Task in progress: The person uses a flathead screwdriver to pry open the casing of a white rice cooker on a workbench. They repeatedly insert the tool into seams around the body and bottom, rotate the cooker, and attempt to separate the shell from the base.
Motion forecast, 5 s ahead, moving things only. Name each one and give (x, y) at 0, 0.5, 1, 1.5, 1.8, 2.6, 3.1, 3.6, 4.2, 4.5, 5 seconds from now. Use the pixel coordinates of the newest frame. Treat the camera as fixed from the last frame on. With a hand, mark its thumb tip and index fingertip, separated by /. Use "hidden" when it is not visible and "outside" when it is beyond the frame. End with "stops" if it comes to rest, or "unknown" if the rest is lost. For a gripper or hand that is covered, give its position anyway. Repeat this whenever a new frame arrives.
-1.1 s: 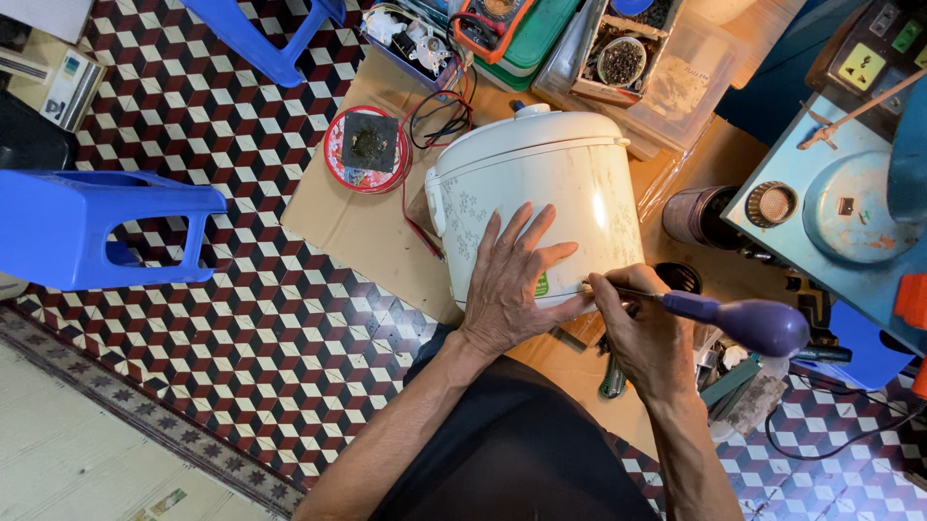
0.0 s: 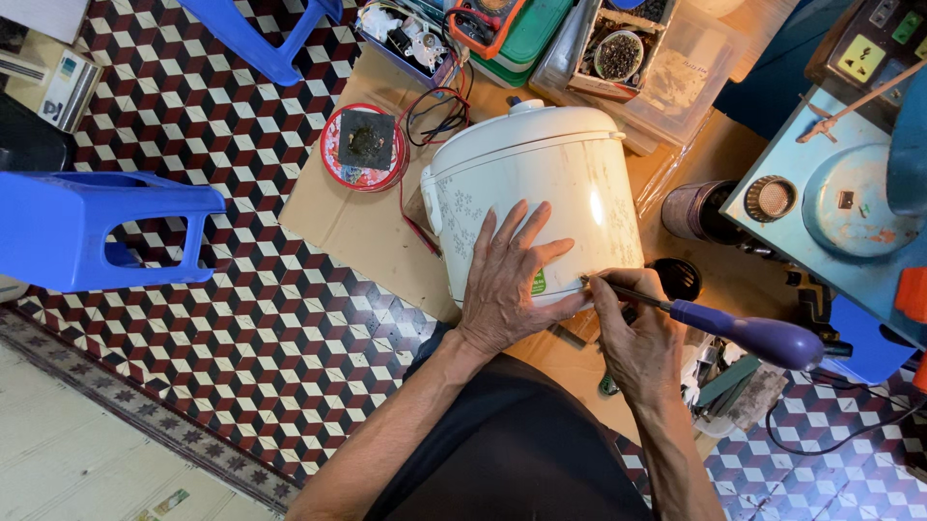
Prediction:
purple-handled screwdriver: (704, 318) (686, 292) (686, 296) (698, 303) (685, 287) (685, 310) (669, 313) (676, 301) (671, 301) (674, 291) (667, 294)
left hand: (585, 302)/(565, 241) (579, 299)/(564, 239) (590, 289)/(591, 264) (590, 292)/(580, 278) (585, 287)/(575, 278) (597, 319)/(585, 244) (599, 316)/(590, 244) (594, 320)/(587, 247) (592, 318)/(585, 247) stops
right hand: (593, 284)/(605, 280) (580, 284)/(592, 273) (589, 284)/(593, 275) (592, 293)/(612, 258) (737, 304)/(773, 251) (659, 319)/(723, 306) (670, 354)/(670, 311) (690, 338)/(700, 300) (692, 331)/(699, 297) (681, 306)/(709, 271) (672, 325)/(704, 281)

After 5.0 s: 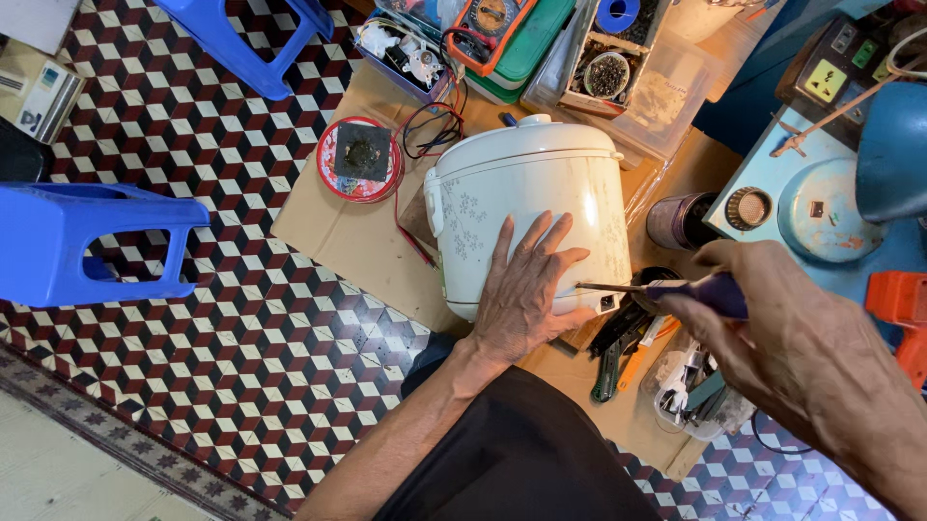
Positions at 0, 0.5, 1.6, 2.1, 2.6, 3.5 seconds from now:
left hand: (590, 320)/(586, 253) (592, 319)/(587, 253) (592, 315)/(586, 265) (594, 314)/(588, 269) (590, 312)/(584, 266) (587, 313)/(581, 273)
right hand: (677, 321)/(704, 280) (689, 319)/(718, 286) (688, 331)/(690, 279) (671, 330)/(677, 278) (662, 321)/(678, 260) (689, 317)/(713, 272)

